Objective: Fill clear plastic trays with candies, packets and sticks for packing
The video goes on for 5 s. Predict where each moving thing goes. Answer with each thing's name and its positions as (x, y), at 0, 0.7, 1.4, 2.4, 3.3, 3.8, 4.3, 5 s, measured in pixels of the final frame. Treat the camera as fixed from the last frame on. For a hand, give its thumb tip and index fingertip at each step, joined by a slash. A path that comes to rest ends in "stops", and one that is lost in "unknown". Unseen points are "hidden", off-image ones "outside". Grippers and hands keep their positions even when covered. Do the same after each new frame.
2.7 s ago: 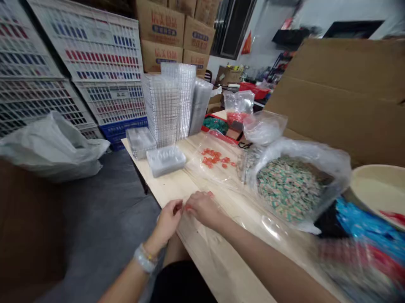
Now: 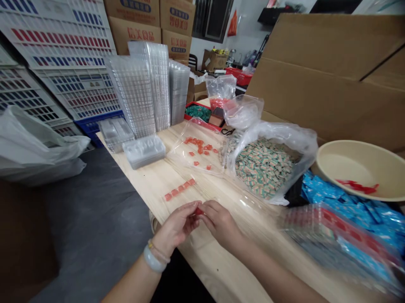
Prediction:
handful of orange candies: hidden hidden (207, 169) (204, 208) (217, 215) (223, 235) (214, 212) (210, 212)
right hand: (201, 215)/(195, 209) (204, 211)/(201, 201) (211, 168)/(209, 168) (209, 208)/(206, 207) (222, 214)/(224, 222) (224, 228)/(229, 239) (223, 213)/(219, 213) (215, 178)/(215, 170)

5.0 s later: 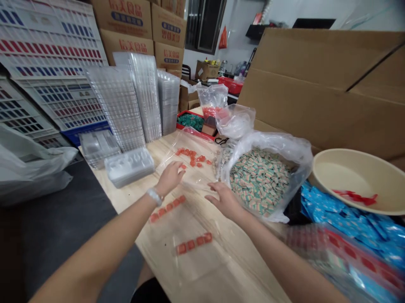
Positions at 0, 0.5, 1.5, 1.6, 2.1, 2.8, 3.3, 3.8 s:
handful of orange candies: hidden (194, 165) (197, 170) (199, 174) (218, 232) (222, 269) (212, 238) (209, 235)
right hand: (207, 197)/(207, 187) (202, 173)/(201, 171) (200, 171)/(197, 166) (202, 173)/(201, 169) (222, 234)/(226, 238) (227, 259)/(228, 268) (219, 240)/(216, 239) (218, 235)/(216, 238)

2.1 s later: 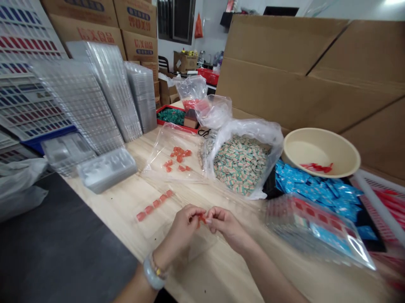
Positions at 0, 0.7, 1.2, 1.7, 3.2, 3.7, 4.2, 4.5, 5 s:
handful of orange candies: (202, 218) (207, 250) (198, 225) (196, 222) hidden hidden hidden hidden hidden
handful of orange candies: hidden hidden hidden hidden hidden hidden (215, 189) (219, 202) (220, 223)
left hand: (196, 217)/(208, 215) (210, 246)/(211, 237) (193, 225)/(194, 221) (192, 226)/(196, 224) (210, 193)/(210, 190) (200, 160)/(202, 160) (216, 187)/(218, 184) (220, 199)/(220, 198) (222, 223)/(223, 229)
right hand: (204, 219)/(210, 222) (212, 240)/(214, 248) (205, 225)/(202, 225) (204, 221)/(203, 224) (218, 205)/(215, 199) (217, 184)/(213, 179) (217, 187)/(212, 183) (222, 201)/(214, 201) (224, 224)/(219, 222)

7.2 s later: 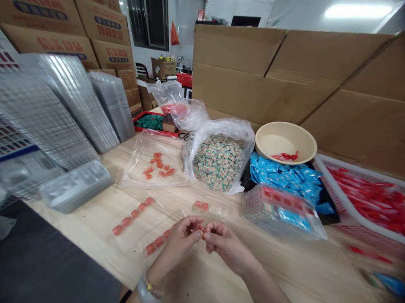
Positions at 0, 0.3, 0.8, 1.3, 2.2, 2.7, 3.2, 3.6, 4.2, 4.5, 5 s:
handful of orange candies: (203, 232) (207, 233) (210, 209) (210, 206) hidden hidden hidden hidden hidden hidden hidden
handful of orange candies: hidden hidden hidden hidden hidden (169, 172) (173, 172) (185, 174) (206, 219) (210, 223) (210, 223)
left hand: (204, 233)/(204, 222) (207, 234)/(210, 224) (205, 215)/(208, 205) (204, 211)/(209, 206) (201, 201)/(205, 197) (166, 170)/(167, 171) (170, 167)/(169, 167) (175, 165)/(176, 165) (211, 224)/(211, 224) (211, 219)/(214, 224) (213, 222)/(215, 215)
right hand: (205, 234)/(210, 237) (208, 232)/(213, 241) (214, 215)/(209, 214) (214, 210)/(210, 207) (214, 213)/(211, 210) (174, 171)/(169, 170) (176, 173)/(171, 173) (186, 171)/(184, 170) (223, 209)/(217, 212) (222, 208)/(216, 211) (219, 216)/(214, 210)

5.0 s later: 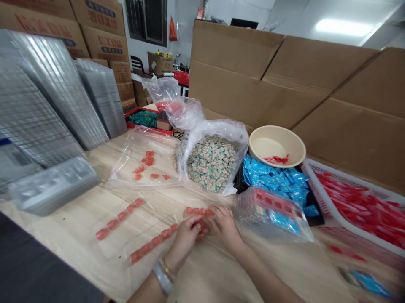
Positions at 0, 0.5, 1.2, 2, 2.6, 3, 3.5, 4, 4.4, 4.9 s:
clear plastic candy tray: (204, 217) (204, 217) (204, 217) (218, 234) (241, 277) outside outside outside outside outside
clear tray with blue packet and red stick: (359, 271) (359, 271) (359, 271) (359, 271) (359, 271) (359, 271) (359, 271) (359, 271) (359, 271) outside
handful of orange candies: (202, 226) (213, 243) (214, 210) hidden hidden hidden hidden hidden hidden hidden
left hand: (204, 224)/(207, 217) (213, 238)/(216, 244) (201, 236)/(205, 228) (201, 249)/(207, 247) outside/(238, 302) unknown
right hand: (210, 218)/(206, 212) (216, 238)/(215, 242) (219, 210)/(213, 208) (230, 239)/(223, 233) outside unknown

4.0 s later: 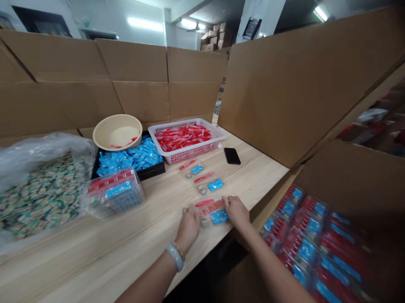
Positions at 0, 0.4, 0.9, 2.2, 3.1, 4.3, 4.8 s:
clear plastic candy tray: outside outside outside outside outside (176, 191) (180, 211)
clear plastic candy tray: (212, 210) (207, 211) (168, 240) (150, 259) stops
clear tray with blue packet and red stick: (213, 215) (209, 214) (169, 246) (152, 264) stops
clear tray with blue packet and red stick: (209, 183) (209, 183) (206, 183) (181, 211) (183, 214) stops
right hand: (225, 197)/(226, 203) (221, 197)/(224, 201) (200, 190)/(204, 182) (179, 216)/(176, 212) outside (180, 201)/(181, 195) (185, 204)/(177, 198)

